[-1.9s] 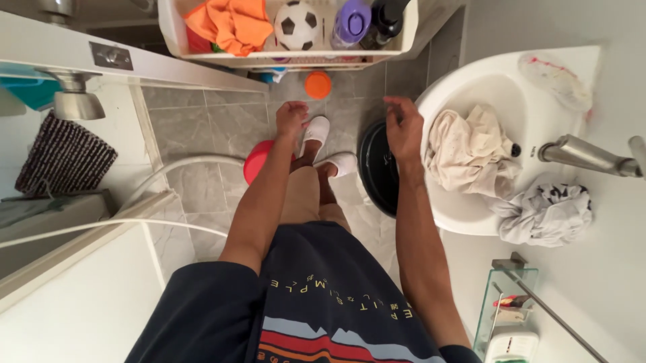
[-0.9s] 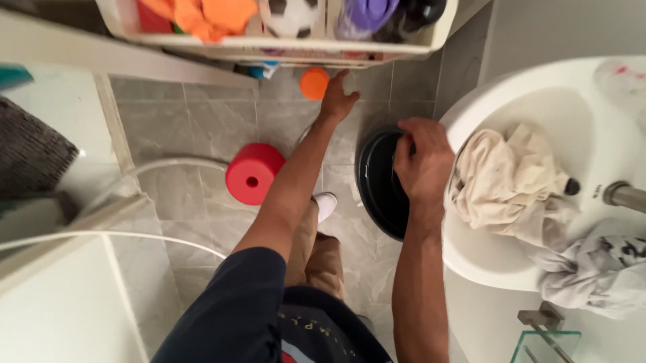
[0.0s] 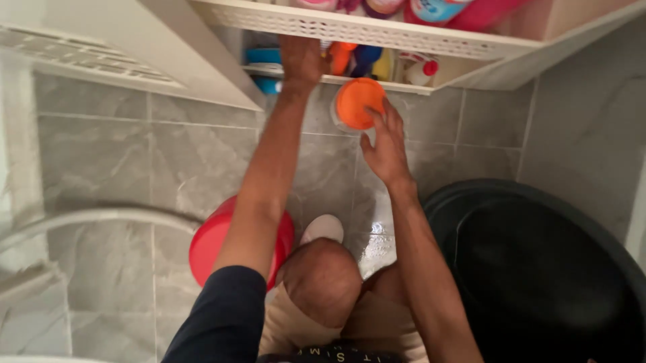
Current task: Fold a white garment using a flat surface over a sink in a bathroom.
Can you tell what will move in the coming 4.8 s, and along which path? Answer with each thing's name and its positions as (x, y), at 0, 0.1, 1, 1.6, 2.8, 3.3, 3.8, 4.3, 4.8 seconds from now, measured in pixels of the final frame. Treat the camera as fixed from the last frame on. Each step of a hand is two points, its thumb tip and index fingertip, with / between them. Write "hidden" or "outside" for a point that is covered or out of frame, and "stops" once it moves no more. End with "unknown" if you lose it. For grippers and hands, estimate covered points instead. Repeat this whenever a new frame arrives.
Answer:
purple bleach bottle with red cap: (315, 3) (315, 3) (315, 3) (315, 3) outside outside outside hidden hidden
pink and white packet: (348, 5) (348, 5) (348, 5) (348, 5) (348, 5) (348, 5) outside hidden hidden
blue and white pouch: (264, 63) (264, 63) (298, 57) (304, 60) stops
left hand: (331, 45)/(318, 20) (316, 44)/(309, 25) (280, 56)/(278, 39) (280, 46)/(276, 30) outside outside outside (459, 101)/(444, 87) unknown
right hand: (363, 139)/(367, 110) (354, 127)/(359, 95) (348, 127)/(364, 97) (389, 35)/(395, 15) (359, 2)/outside (374, 4)/outside (389, 36)/(386, 15) (578, 124)/(541, 101) unknown

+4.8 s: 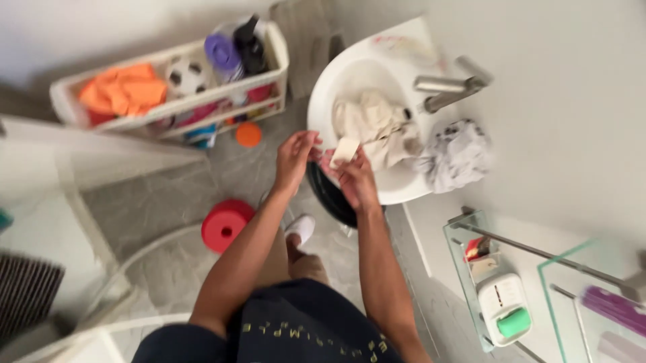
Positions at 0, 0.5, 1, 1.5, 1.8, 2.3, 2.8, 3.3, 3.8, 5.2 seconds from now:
cream soap bar: (345, 151) (252, 135) (236, 131) (236, 125) (243, 128) (242, 126) (251, 145) (296, 134) (281, 128) hidden
purple spray can: (223, 56) (223, 56) (223, 56) (223, 56) (223, 56) (223, 56) (223, 56) (241, 59) (228, 60) (228, 60)
left hand: (310, 137)/(317, 134) (208, 120)/(195, 113) (208, 105)/(196, 95) (204, 91)/(191, 82) (211, 95)/(199, 87) (221, 100)/(213, 94) (233, 132)/(225, 126) (259, 73)/(216, 37) (231, 119)/(223, 116) (262, 91)/(247, 80)
right hand: (339, 162)/(344, 141) (249, 144)/(246, 123) (232, 138)/(230, 123) (233, 133)/(232, 116) (239, 134)/(238, 118) (238, 133)/(237, 117) (245, 143)/(246, 135) (288, 132)/(290, 116) (272, 126)/(270, 116) (283, 134)/(278, 127)

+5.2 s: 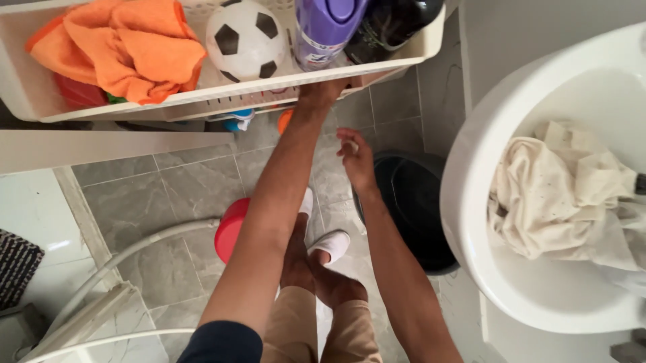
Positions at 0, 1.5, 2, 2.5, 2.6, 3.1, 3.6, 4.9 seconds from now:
cream-white garment: (565, 197) (565, 197) (565, 197) (565, 197) (565, 197) (580, 217) outside outside
left hand: (334, 73)/(314, 50) outside outside outside outside (570, 210)/(604, 173) (645, 159)/(605, 154) outside
right hand: (344, 142)/(338, 130) outside outside outside outside (578, 249)/(585, 243) outside outside

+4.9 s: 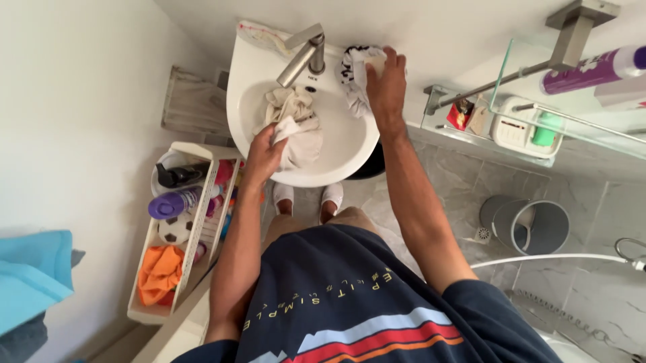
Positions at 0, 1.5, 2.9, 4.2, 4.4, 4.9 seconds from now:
cream-white garment: (295, 126) (294, 119) (314, 137) (303, 129) (310, 130) (312, 121)
left hand: (286, 140)/(286, 127) (290, 90)/(295, 73) (313, 117)/(315, 101) (295, 99)/(307, 90) (306, 96)/(314, 82) (305, 96)/(314, 85)
right hand: (370, 64)/(385, 45) (339, 108)/(344, 111) (342, 113)/(335, 103) (325, 133)/(328, 96) (328, 131)/(323, 122) (341, 131)/(342, 116)

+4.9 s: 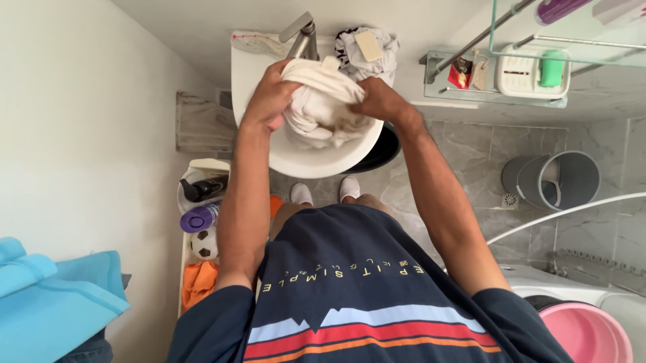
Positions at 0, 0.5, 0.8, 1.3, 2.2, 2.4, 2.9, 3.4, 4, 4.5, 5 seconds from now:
cream-white garment: (323, 101) (333, 93) (318, 98) (359, 101) (353, 104) (343, 106) (327, 98) (314, 84) (336, 90) (316, 74) (334, 89)
left hand: (311, 80)/(317, 68) (324, 106)/(326, 95) (296, 77)/(303, 67) (336, 99)/(336, 94) (330, 88)/(339, 96) (302, 76)/(309, 77) (306, 79)/(288, 52) (256, 29)/(278, 41) (338, 113)/(323, 98) (302, 29)/(312, 41) (331, 118)/(320, 77)
right hand: (350, 111)/(348, 98) (345, 86)/(339, 66) (352, 102)/(343, 92) (371, 80)/(352, 71) (371, 75)/(346, 72) (358, 92)/(350, 76) (361, 80)/(352, 64) (356, 104)/(360, 92) (370, 60)/(353, 41) (335, 128)/(326, 101) (348, 66)/(333, 59)

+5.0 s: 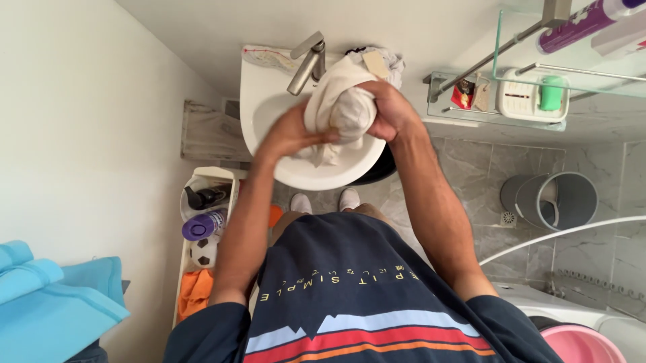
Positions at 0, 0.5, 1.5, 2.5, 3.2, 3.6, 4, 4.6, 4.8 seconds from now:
cream-white garment: (340, 106) (332, 122) (337, 122) (346, 111) (352, 114) (344, 119) (337, 122) (358, 106) (350, 113)
left hand: (336, 133)/(327, 94) (314, 109)/(321, 95) (321, 127)/(317, 98) (332, 92)/(333, 84) (333, 116)/(330, 110) (308, 101)/(299, 111) (337, 81)/(322, 80) (336, 131)/(328, 126) (302, 99)/(300, 108)
right hand: (355, 85)/(341, 77) (356, 123)/(346, 110) (353, 124)/(348, 108) (351, 133)/(348, 103) (385, 99)/(350, 94) (387, 89)/(365, 87) (362, 141)/(344, 113) (388, 89)/(359, 79) (372, 97)/(362, 89)

